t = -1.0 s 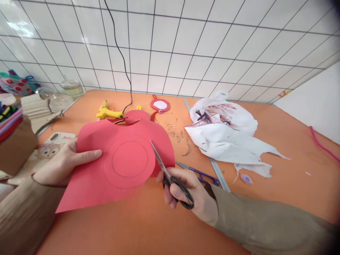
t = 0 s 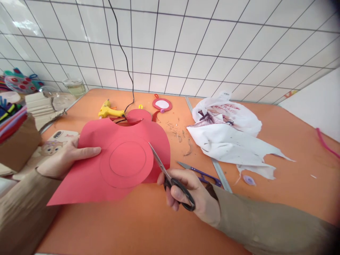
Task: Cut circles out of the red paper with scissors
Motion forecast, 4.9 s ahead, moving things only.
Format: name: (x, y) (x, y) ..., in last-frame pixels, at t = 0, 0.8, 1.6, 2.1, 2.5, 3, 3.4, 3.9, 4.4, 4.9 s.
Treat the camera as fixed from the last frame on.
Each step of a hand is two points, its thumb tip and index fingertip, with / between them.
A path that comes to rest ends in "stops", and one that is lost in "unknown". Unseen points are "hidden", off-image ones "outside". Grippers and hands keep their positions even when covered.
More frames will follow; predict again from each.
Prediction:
red paper sheet with drawn circles: (117, 157) (116, 157) (119, 160) (118, 156) (116, 146) (121, 143) (124, 144) (124, 140) (127, 137) (134, 108)
black-handled scissors: (169, 180) (168, 181) (170, 179) (171, 181) (178, 180) (177, 173) (177, 172) (178, 166) (180, 164) (200, 150)
left hand: (105, 148)/(108, 139) (106, 149)/(110, 142) (110, 153)/(114, 143) (106, 149)/(109, 138) (98, 144)/(104, 134) (107, 146)/(111, 138) (110, 147)/(113, 138) (110, 145)/(114, 139) (116, 141)/(120, 131) (114, 96)/(119, 82)
right hand: (170, 187)/(161, 185) (170, 189)/(160, 187) (173, 186)/(160, 187) (174, 190)/(160, 187) (185, 195)/(165, 185) (185, 182)/(166, 178) (183, 186)/(164, 178) (185, 171)/(168, 174) (184, 169)/(166, 168) (214, 157)/(184, 157)

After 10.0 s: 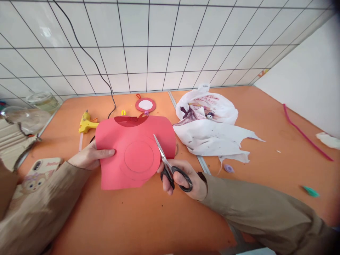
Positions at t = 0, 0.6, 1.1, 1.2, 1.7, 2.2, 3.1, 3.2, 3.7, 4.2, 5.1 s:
red paper sheet with drawn circles: (135, 149) (135, 150) (134, 151) (133, 151) (132, 152) (129, 153) (127, 152) (126, 152) (125, 151) (124, 152) (126, 155)
left hand: (116, 149)/(120, 135) (116, 149)/(119, 136) (115, 150)/(119, 135) (115, 150)/(119, 136) (113, 150)/(118, 135) (112, 150)/(116, 132) (110, 148)/(115, 134) (109, 149)/(115, 134) (108, 143)/(114, 135) (109, 144)/(115, 136) (111, 146)/(116, 138)
right hand: (175, 174)/(160, 174) (175, 175)/(160, 175) (176, 176)/(161, 176) (175, 177)/(161, 176) (174, 182)/(160, 177) (174, 183)/(161, 178) (172, 185)/(161, 179) stops

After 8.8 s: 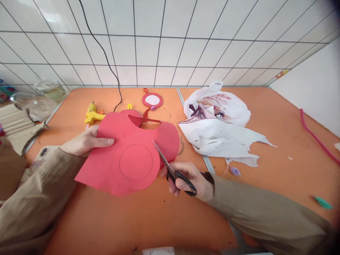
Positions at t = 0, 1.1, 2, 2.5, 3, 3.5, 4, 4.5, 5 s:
left hand: (117, 140)/(123, 132) (117, 139)/(124, 132) (117, 140)/(123, 132) (117, 143)/(125, 132) (116, 145)/(125, 135) (112, 146)/(123, 130) (113, 146)/(124, 131) (110, 147)/(125, 133) (114, 146)/(125, 132)
right hand: (177, 183)/(165, 178) (176, 182)/(165, 178) (177, 183)/(165, 180) (177, 186)/(163, 181) (177, 187)/(164, 183) stops

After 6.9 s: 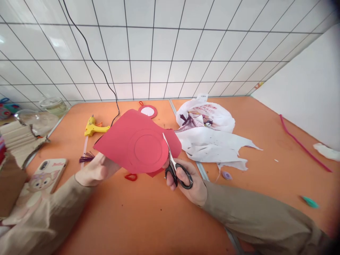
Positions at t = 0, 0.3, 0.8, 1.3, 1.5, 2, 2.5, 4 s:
left hand: (103, 169)/(124, 141) (129, 150)/(131, 137) (131, 148)/(123, 133) (131, 147)/(126, 133) (131, 147)/(126, 132) (130, 148)/(124, 133) (131, 149)/(126, 136) unknown
right hand: (177, 168)/(166, 168) (173, 169)/(164, 168) (172, 169)/(163, 170) (172, 170)/(163, 170) (173, 171)/(163, 170) (174, 171)/(163, 171) (174, 172)/(164, 170) (171, 172)/(163, 171)

